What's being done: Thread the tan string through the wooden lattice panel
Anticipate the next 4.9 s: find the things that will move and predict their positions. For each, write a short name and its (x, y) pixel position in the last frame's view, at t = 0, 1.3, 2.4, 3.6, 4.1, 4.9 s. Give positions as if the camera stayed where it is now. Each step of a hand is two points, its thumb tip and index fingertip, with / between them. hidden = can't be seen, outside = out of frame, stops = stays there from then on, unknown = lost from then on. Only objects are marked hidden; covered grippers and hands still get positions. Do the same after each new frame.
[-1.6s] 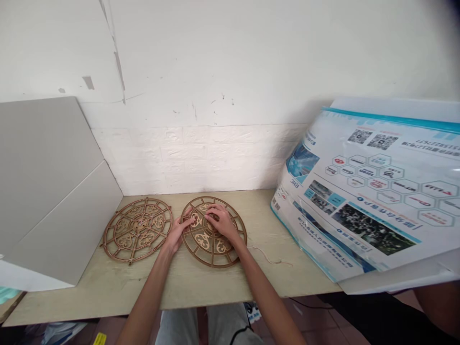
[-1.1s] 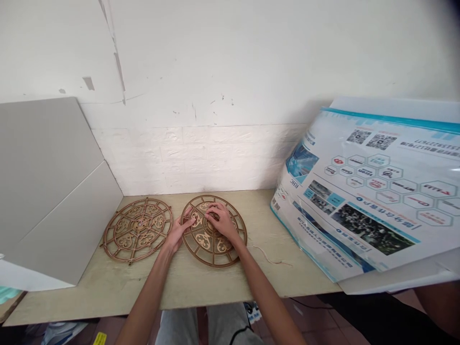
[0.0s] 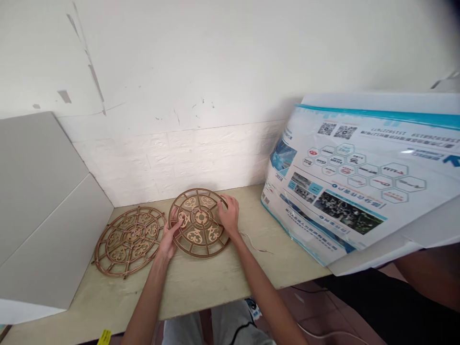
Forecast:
round wooden lattice panel: (201, 219) (203, 227) (205, 229) (205, 227) (206, 226) (208, 222)
thin tan string: (247, 237) (245, 228) (243, 227) (238, 220) stops
left hand: (183, 220)/(177, 209) (180, 219)/(182, 212) (179, 211)/(182, 215) (187, 209)/(192, 207) stops
right hand: (220, 201)/(220, 196) (201, 218)/(201, 217) (201, 212)/(201, 214) (202, 215)/(204, 216) (202, 214)/(203, 216) (208, 204)/(206, 205)

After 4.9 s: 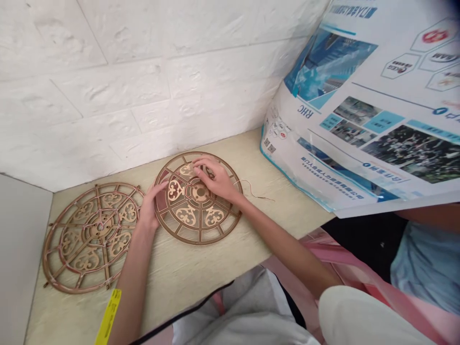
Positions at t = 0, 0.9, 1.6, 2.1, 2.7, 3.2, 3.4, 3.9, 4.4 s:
thin tan string: (245, 181) (243, 176) (235, 169) (234, 169) (234, 168) (234, 168) (234, 169) (235, 173) (237, 175)
left hand: (169, 183)/(170, 174) (162, 176)/(173, 171) (167, 183)/(178, 173) (167, 183)/(176, 171) (166, 183)/(175, 171) (166, 183)/(174, 170) (166, 184)/(175, 171) (169, 185)/(176, 171) (171, 186)/(176, 172)
right hand: (197, 170)/(193, 170) (210, 158)/(212, 151) (196, 182)/(197, 182) (196, 185)/(197, 185) (202, 187)/(201, 187) (198, 188)/(201, 188) (194, 186)/(197, 186) stops

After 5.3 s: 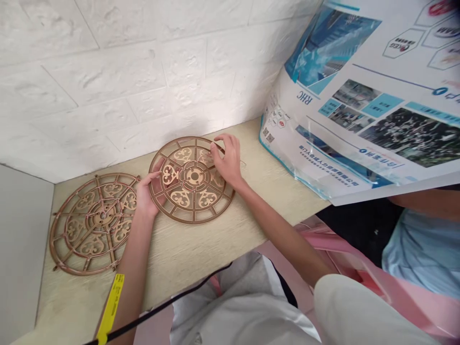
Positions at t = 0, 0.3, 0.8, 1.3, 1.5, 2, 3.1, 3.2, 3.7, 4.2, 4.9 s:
round wooden lattice panel: (195, 176) (188, 168) (197, 181) (199, 183) stops
thin tan string: (238, 159) (220, 146) (217, 147) hidden hidden hidden hidden hidden hidden (217, 152) (218, 150)
left hand: (162, 173)/(166, 158) (156, 174)/(157, 158) (159, 169)/(169, 163) (168, 179)/(174, 159) (168, 179)/(174, 160) stops
right hand: (213, 144)/(213, 143) (214, 147)/(215, 142) (209, 148)/(210, 142) (193, 168)/(190, 163) (194, 169)/(193, 167) (196, 171)/(194, 169) (200, 168)/(196, 163) (199, 167)/(194, 161) (198, 164)/(193, 162) (197, 169)/(195, 170) (194, 172)/(202, 174)

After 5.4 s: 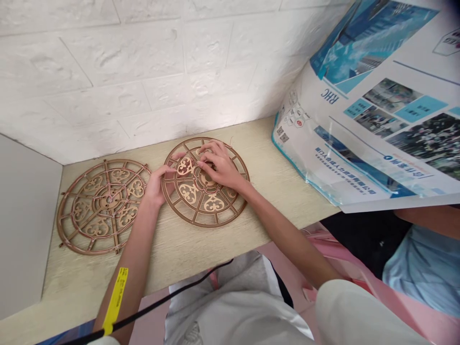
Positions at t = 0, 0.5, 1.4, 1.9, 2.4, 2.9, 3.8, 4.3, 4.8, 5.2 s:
round wooden lattice panel: (208, 176) (208, 176) (207, 176) (208, 176) (207, 176) (209, 176) (204, 179) (210, 192) stops
thin tan string: (230, 144) (231, 146) (231, 146) (231, 146) (201, 156) (201, 158) (224, 140) (206, 145) (198, 149) (199, 151)
left hand: (178, 170)/(185, 152) (178, 170)/(185, 153) (178, 170)/(185, 153) (178, 169)/(186, 153) (178, 172)/(184, 154) (179, 175)/(185, 155) (161, 155)/(173, 157) (188, 170)/(192, 162) (184, 166)/(191, 161) (182, 165)/(190, 160)
right hand: (198, 164)/(202, 165) (199, 163)/(204, 164) (200, 163)/(204, 164) (199, 163)/(203, 164) (200, 162)/(205, 163) (200, 163)/(206, 163) (224, 138)/(222, 146) (211, 152)/(205, 144) (207, 169)/(200, 166) (208, 168)/(203, 168)

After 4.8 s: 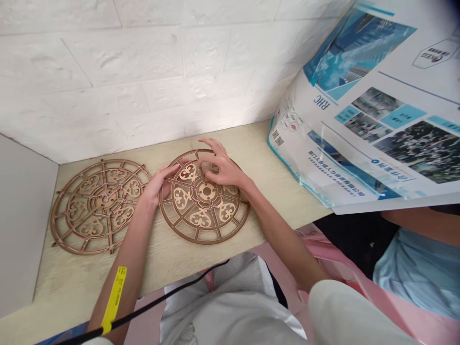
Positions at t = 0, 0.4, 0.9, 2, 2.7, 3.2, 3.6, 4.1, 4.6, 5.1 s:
thin tan string: (195, 150) (197, 152) (202, 152) (206, 141) (215, 142) (216, 145) (215, 143) (218, 145) stops

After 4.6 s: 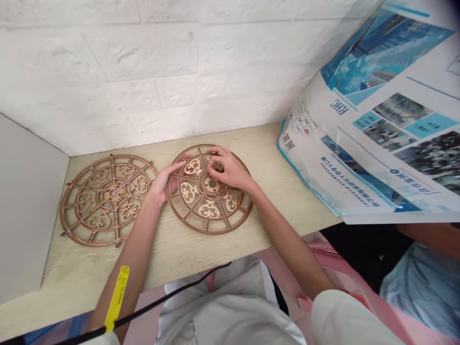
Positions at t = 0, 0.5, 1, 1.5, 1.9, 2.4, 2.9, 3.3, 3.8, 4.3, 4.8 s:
round wooden lattice panel: (212, 183) (212, 183) (212, 183) (213, 183) (211, 180) (207, 168) (209, 181) stops
thin tan string: (228, 145) (228, 146) (227, 146) (229, 145) (231, 141) (233, 137) (227, 137) (205, 153) (208, 155) (206, 153) (217, 149)
left hand: (188, 163)/(193, 157) (189, 165)/(192, 157) (188, 165)/(193, 158) (191, 167)/(193, 156) (189, 167)/(190, 155) (174, 157)/(178, 149) (181, 157)/(187, 152) (188, 165)/(191, 154) (187, 164)/(192, 153) stops
right hand: (207, 170)/(210, 172) (207, 168)/(211, 170) (207, 169)/(210, 170) (207, 168)/(212, 170) (207, 165)/(208, 167) (239, 134)/(241, 130) (227, 139)/(224, 138) (209, 159)/(202, 150) (210, 159)/(210, 159) (208, 156)/(206, 159) (221, 146)/(219, 150)

